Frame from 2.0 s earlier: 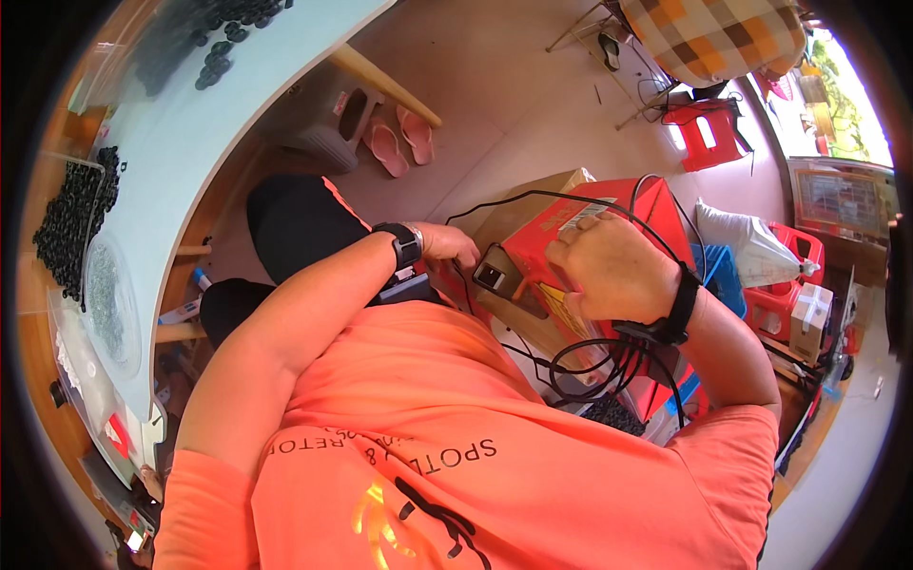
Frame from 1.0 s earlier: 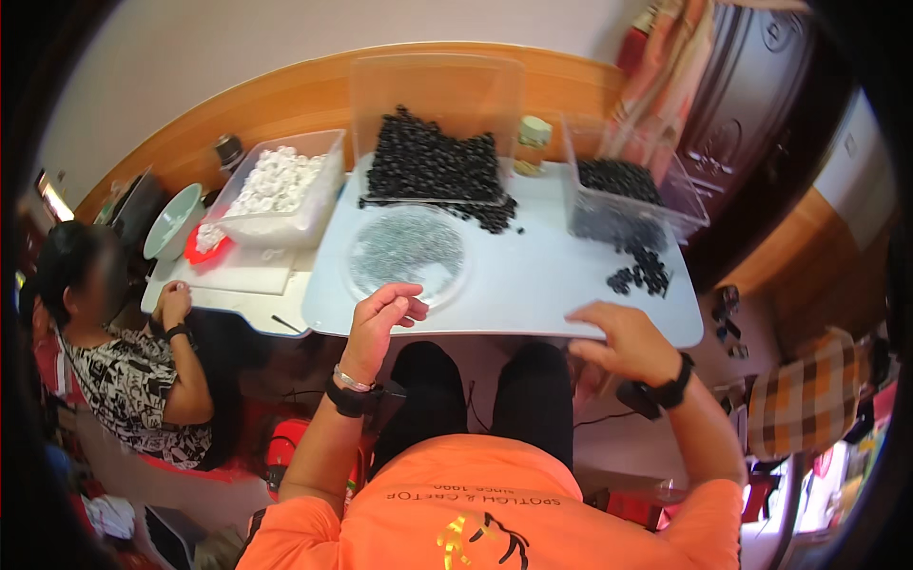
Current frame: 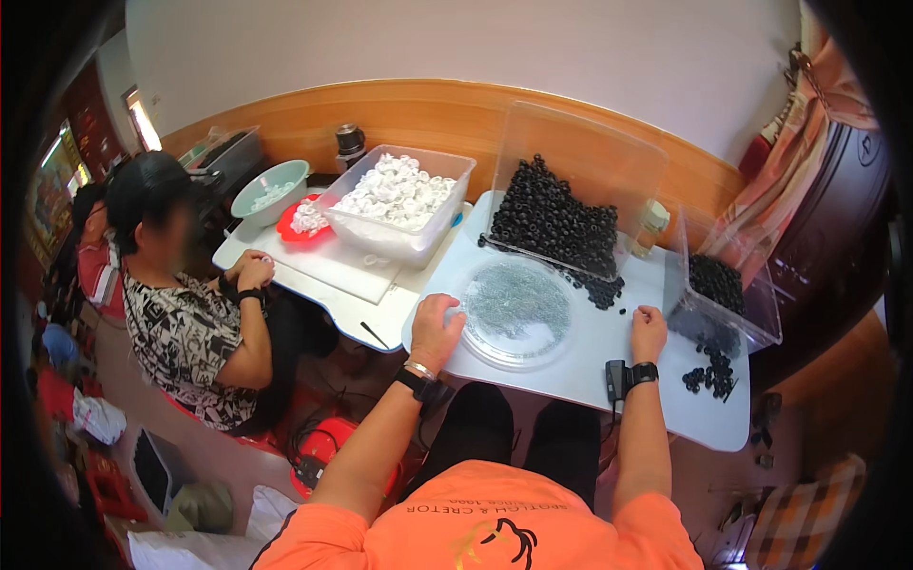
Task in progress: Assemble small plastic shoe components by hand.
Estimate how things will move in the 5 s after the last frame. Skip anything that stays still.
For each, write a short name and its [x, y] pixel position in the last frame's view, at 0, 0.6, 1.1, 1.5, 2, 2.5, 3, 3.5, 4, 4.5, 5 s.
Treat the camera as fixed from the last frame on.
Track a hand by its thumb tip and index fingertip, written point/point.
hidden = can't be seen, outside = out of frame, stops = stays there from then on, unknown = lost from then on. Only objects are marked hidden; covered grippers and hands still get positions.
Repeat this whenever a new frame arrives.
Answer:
left hand: [461, 317]/[455, 306] [461, 305]/[456, 296] [445, 310]/[445, 305] [442, 317]/[441, 308] [417, 309]/[419, 298] [405, 300]/[406, 290] [408, 304]/[408, 293] [412, 304]/[411, 293] [421, 314]/[421, 303] [436, 318]/[437, 306] [438, 318]/[439, 307]
right hand: [638, 312]/[641, 309] [635, 307]/[637, 304] [625, 309]/[627, 306] [628, 295]/[630, 294] [627, 281]/[624, 280] [608, 285]/[605, 286] [613, 277]/[612, 276] [602, 289]/[609, 285] [600, 294]/[603, 287] [619, 285]/[617, 278] [611, 290]/[616, 282]

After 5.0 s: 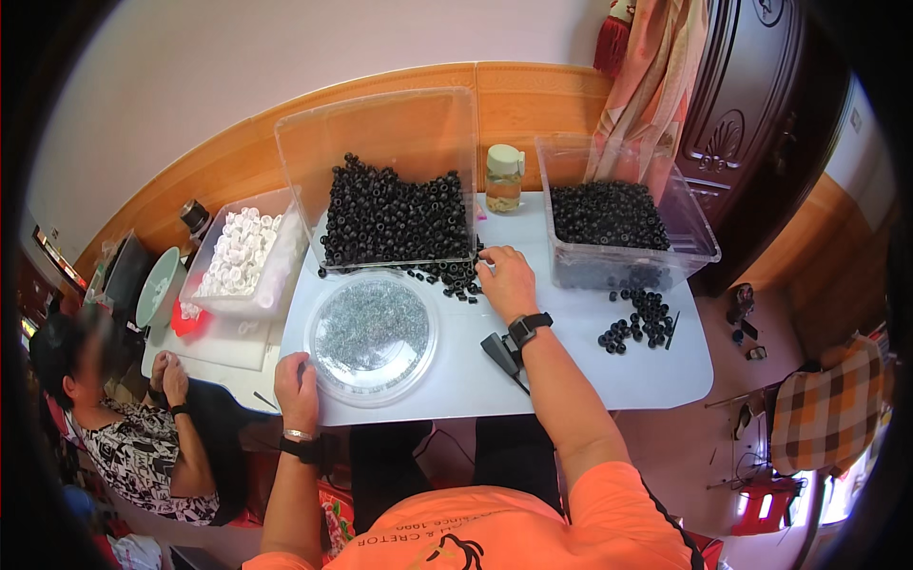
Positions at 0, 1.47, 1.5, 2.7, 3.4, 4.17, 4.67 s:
left hand: [308, 370]/[306, 357] [320, 369]/[313, 360] [320, 369]/[313, 360] [319, 363]/[314, 354] [322, 363]/[318, 353] stops
right hand: [482, 268]/[485, 257] [487, 223]/[489, 219] [485, 223]/[489, 220] [781, 551]/[891, 327] unknown

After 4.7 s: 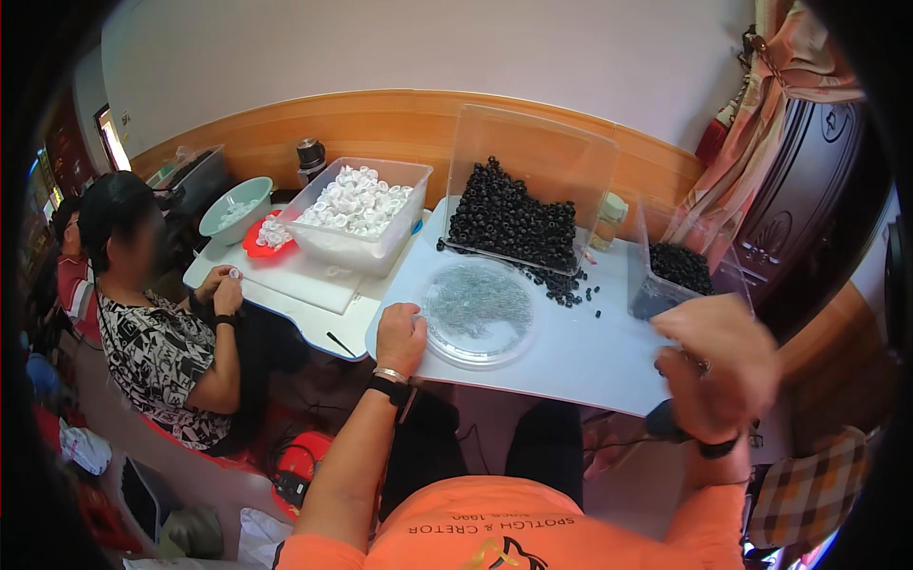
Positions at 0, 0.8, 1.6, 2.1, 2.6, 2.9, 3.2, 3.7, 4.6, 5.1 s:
left hand: [423, 318]/[420, 310] [422, 315]/[413, 295] [422, 311]/[412, 292] [426, 311]/[417, 294] [421, 316]/[411, 300] [413, 310]/[397, 294] [398, 309]/[382, 291] [389, 309]/[373, 290] [407, 324]/[392, 304] [417, 325]/[399, 303]
right hand: [658, 356]/[674, 337] [471, 455]/[464, 435] [551, 387]/[555, 371] [585, 418]/[584, 416] [548, 457]/[550, 462] [516, 435]/[512, 430] [506, 398]/[504, 389] [506, 449]/[506, 444] [549, 462]/[550, 461] [562, 453]/[563, 452]

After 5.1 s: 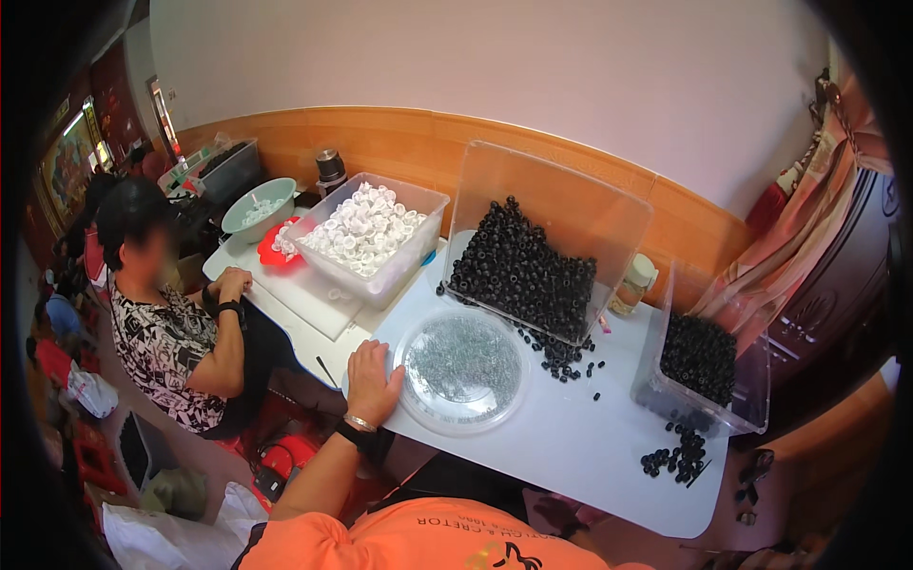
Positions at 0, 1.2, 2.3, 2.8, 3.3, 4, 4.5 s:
round clear dish of small metal parts: [462, 370] [462, 370] [462, 370] [462, 370] [462, 370] [459, 369] [444, 378]
left hand: [399, 371]/[384, 346] [396, 375]/[395, 356] [387, 362]/[388, 346] [302, 330]/[315, 316] [367, 348]/[371, 333] [403, 369]/[397, 336] [386, 375]/[383, 336]
right hand: [538, 506]/[541, 505] [541, 549]/[543, 541] [559, 479]/[559, 472] [564, 487]/[565, 472] [600, 357]/[606, 338] [594, 362]/[586, 345] [587, 358]/[600, 337]

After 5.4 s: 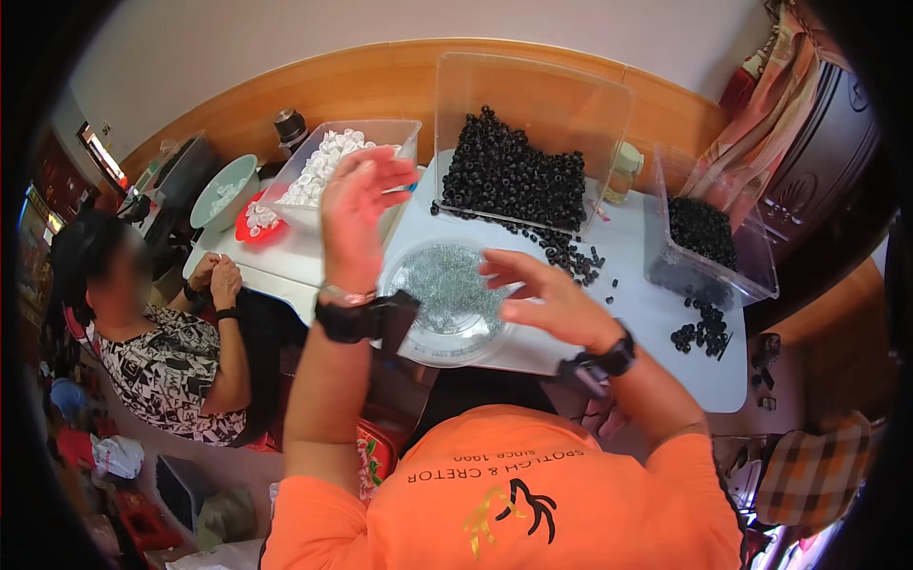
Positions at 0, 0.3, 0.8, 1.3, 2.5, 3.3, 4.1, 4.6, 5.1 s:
large clear bin of black parts: [522, 154] [522, 154] [522, 154] [513, 157] [488, 129] [470, 126] [482, 128] stops
loose pile of black plastic rings: [568, 256] [568, 256] [568, 256] [568, 256] [568, 256] [580, 224] [591, 257] [583, 263] [586, 267]
left hand: [366, 171]/[388, 154] [412, 171]/[421, 157] [439, 180]/[429, 156] [438, 155]/[425, 151] [394, 78]/[394, 87] [383, 83]/[381, 91] [391, 103]/[392, 110] [396, 101]/[394, 109] [394, 109]/[391, 116]
right hand: [501, 312]/[489, 258] [417, 325]/[426, 285] [470, 297]/[484, 242] [582, 190]/[604, 174] [598, 157]/[592, 166] [483, 235]/[468, 227] [572, 225]/[569, 210] [570, 243]/[570, 228] [558, 225]/[552, 205]

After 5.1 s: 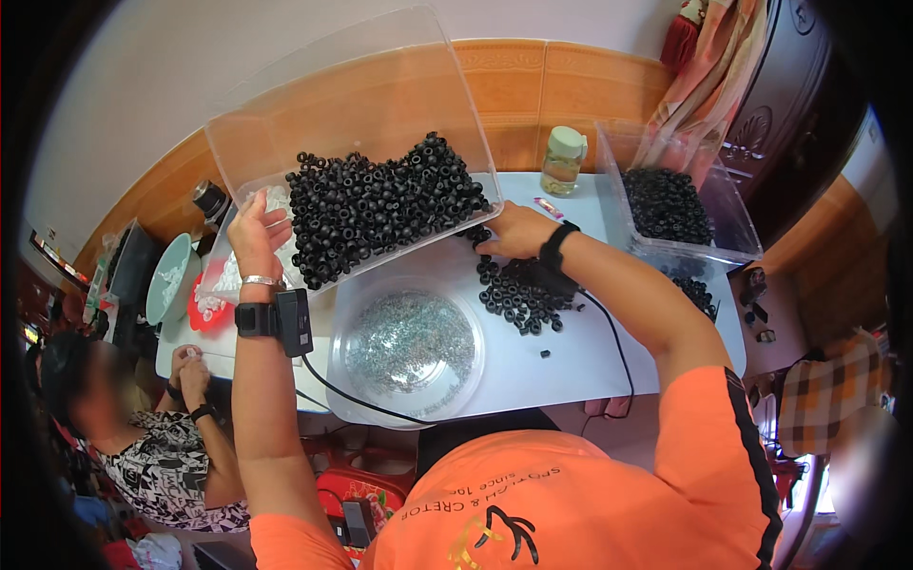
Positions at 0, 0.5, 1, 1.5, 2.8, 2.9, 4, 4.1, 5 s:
large clear bin of black parts: [368, 171] [368, 174] [368, 172] [369, 170] [377, 173] [378, 173] [387, 163] stops
loose pile of black plastic rings: [524, 291] [521, 294] [518, 304] [492, 299] stops
left hand: [261, 191]/[266, 190] [259, 184]/[263, 186] [269, 195]/[272, 191] [270, 202]/[273, 196] [287, 192]/[288, 181] [289, 192]/[288, 181] [322, 253]/[323, 246] [324, 254]/[323, 246] [317, 247]/[324, 247]
right hand: [481, 251]/[473, 224] [467, 258]/[450, 242] [492, 296]/[477, 265] [487, 257]/[483, 228] [487, 245]/[503, 249] [488, 244]/[504, 249] [534, 371]/[549, 320] [535, 377]/[565, 318] [501, 375]/[543, 310]

